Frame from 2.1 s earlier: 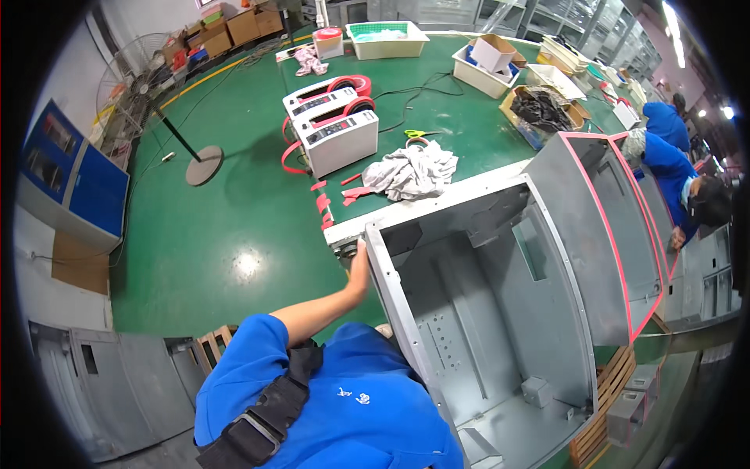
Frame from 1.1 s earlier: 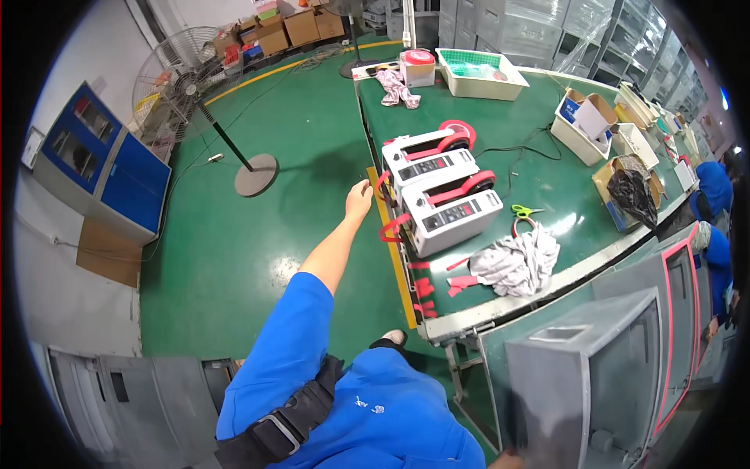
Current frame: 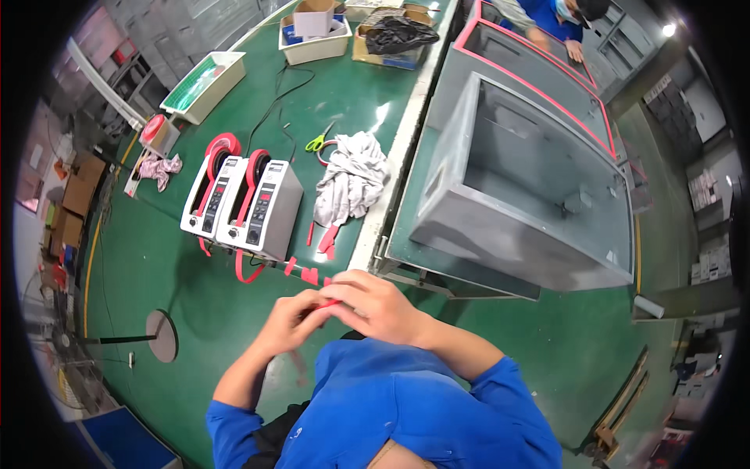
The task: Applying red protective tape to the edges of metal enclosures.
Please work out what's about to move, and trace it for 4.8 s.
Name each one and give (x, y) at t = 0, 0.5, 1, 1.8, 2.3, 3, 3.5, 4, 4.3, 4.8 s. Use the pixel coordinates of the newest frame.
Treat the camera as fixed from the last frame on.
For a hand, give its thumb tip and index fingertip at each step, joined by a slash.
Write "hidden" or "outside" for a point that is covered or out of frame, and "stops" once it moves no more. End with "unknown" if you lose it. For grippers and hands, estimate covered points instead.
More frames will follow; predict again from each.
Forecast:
red tape strip: (327, 304) (558, 319) (617, 261) (598, 247) (590, 251) stops
left hand: (328, 311)/(327, 305) (446, 322)/(442, 316) (450, 209)/(443, 211) (416, 162)/(415, 163) (407, 160)/(400, 164) (409, 161)/(401, 165) (407, 161)/(401, 166) (406, 162)/(400, 166) (405, 163)/(400, 167) (409, 167)/(401, 172)
right hand: (336, 308)/(325, 289) (607, 307)/(608, 307) (648, 272)/(648, 270) (632, 273)/(632, 276) (627, 276)/(626, 277) stops

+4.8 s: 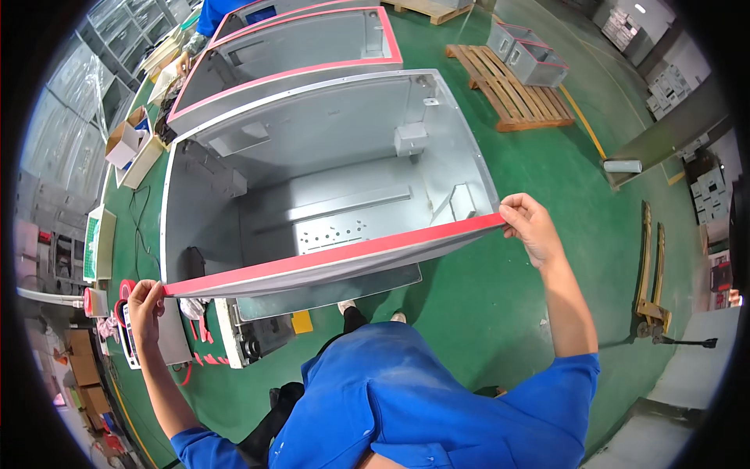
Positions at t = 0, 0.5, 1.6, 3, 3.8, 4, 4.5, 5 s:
red tape strip: (334, 254) (332, 259) (313, 254) (303, 249) (300, 251) (301, 248) (304, 251) (308, 254)
left hand: (157, 284)/(156, 290) (161, 285)/(161, 290) (169, 283)/(169, 286) (177, 279)/(178, 278) (178, 279)/(177, 279) (178, 279)/(178, 279) (177, 281)/(174, 278) (171, 289)/(173, 278)
right hand: (503, 207)/(501, 208) (504, 208)/(505, 208) (375, 269)/(365, 241) unknown

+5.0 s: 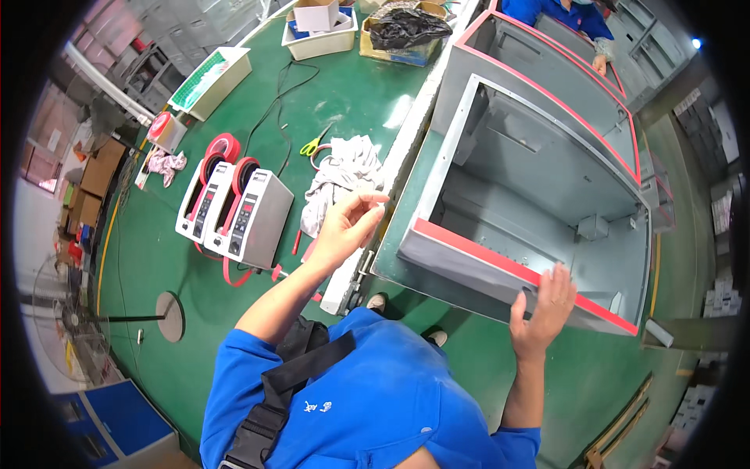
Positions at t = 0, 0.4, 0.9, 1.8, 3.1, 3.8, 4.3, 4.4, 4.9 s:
gray metal enclosure: (527, 205) (527, 205) (527, 205) (534, 250) (537, 258) (528, 252) (529, 269) stops
red tape strip: (525, 273) (524, 278) (536, 277) (552, 346) stops
left hand: (381, 212)/(385, 201) (380, 211)/(387, 202) (404, 235)/(423, 220) (471, 338)/(481, 323) (447, 309)/(464, 271) (441, 297)/(459, 258) (434, 359)/(439, 331) (433, 361)/(439, 334) (415, 309)/(438, 284)
right hand: (529, 296)/(550, 272) (411, 267)/(427, 230) (478, 283)/(509, 258) (637, 315)/(636, 315) (525, 363)/(529, 357) (435, 338)/(425, 316) (435, 364)/(427, 347) (433, 365)/(428, 348) (433, 365)/(418, 339)

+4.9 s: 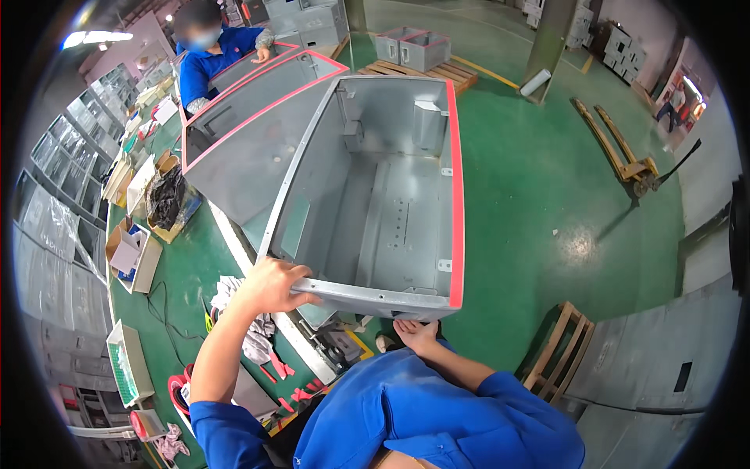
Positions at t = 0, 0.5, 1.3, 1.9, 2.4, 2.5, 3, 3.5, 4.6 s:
gray metal enclosure: (373, 199) (421, 204) (378, 192) (323, 207) (321, 200) stops
red tape strip: hidden hidden hidden (226, 450) (232, 459) (238, 455) outside (291, 433) (385, 128)
left hand: (315, 301)/(305, 275) (407, 354)/(417, 281) (377, 242)/(365, 234) (371, 196)/(362, 198) (239, 447)/(235, 448) (243, 448)/(242, 451) outside (318, 431)/(313, 422) (237, 308)/(239, 309)
right hand: (434, 313)/(407, 317) (487, 283)/(468, 280) (507, 198)/(498, 206) (399, 195)/(399, 203) (393, 259)/(395, 263) (385, 279)/(386, 282) (339, 363)/(336, 363) (314, 391)/(312, 388) (445, 88)/(445, 88)

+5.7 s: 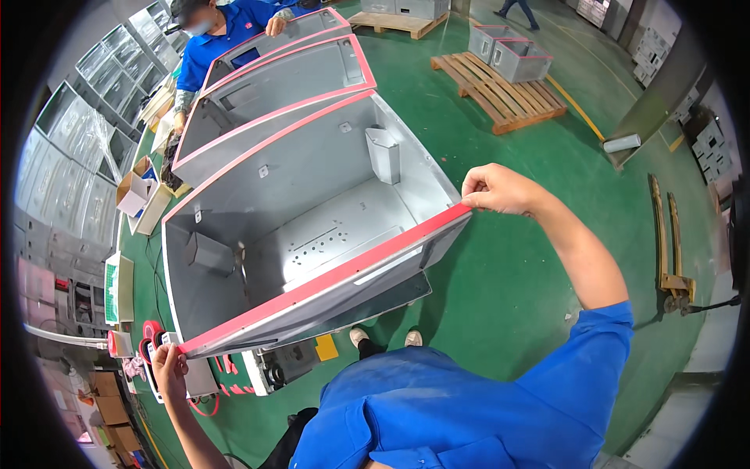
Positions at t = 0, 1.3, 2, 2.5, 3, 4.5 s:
red tape strip: (328, 279) (334, 276) (329, 279) (324, 281) (305, 291) (244, 328)
left hand: (171, 344)/(171, 350) (171, 346)/(170, 353) (172, 349)/(170, 353) (173, 349)/(172, 353) (176, 349)/(175, 352) (187, 347)/(185, 350)
right hand: (465, 202)/(470, 202) (463, 208)/(466, 205) (465, 209)/(469, 206) (472, 198)/(471, 200) (467, 198)/(470, 199) (361, 296)/(347, 265)

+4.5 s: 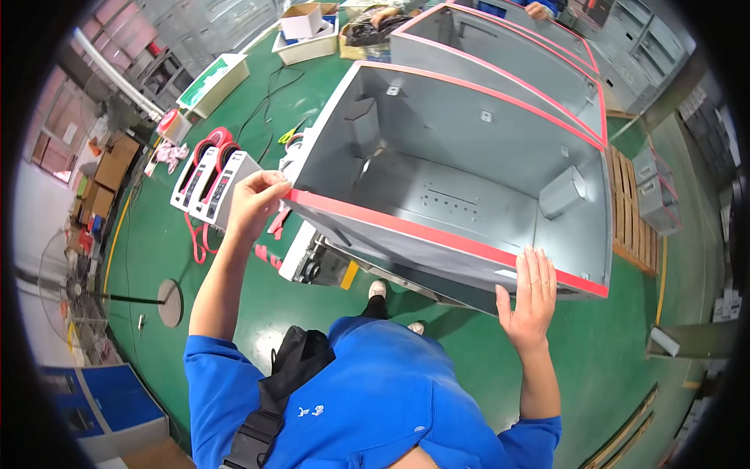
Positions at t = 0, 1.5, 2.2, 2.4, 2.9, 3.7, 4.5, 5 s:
red tape strip: (445, 239) (427, 230) (433, 233) (442, 237) (433, 232) (438, 234) (451, 241) (461, 248)
left hand: (285, 186)/(280, 187) (299, 184)/(291, 188) (297, 188)/(289, 192) (294, 188)/(287, 190) (290, 183)/(286, 175) (283, 203)/(299, 187) (303, 218)/(317, 200) (297, 194)/(319, 195)

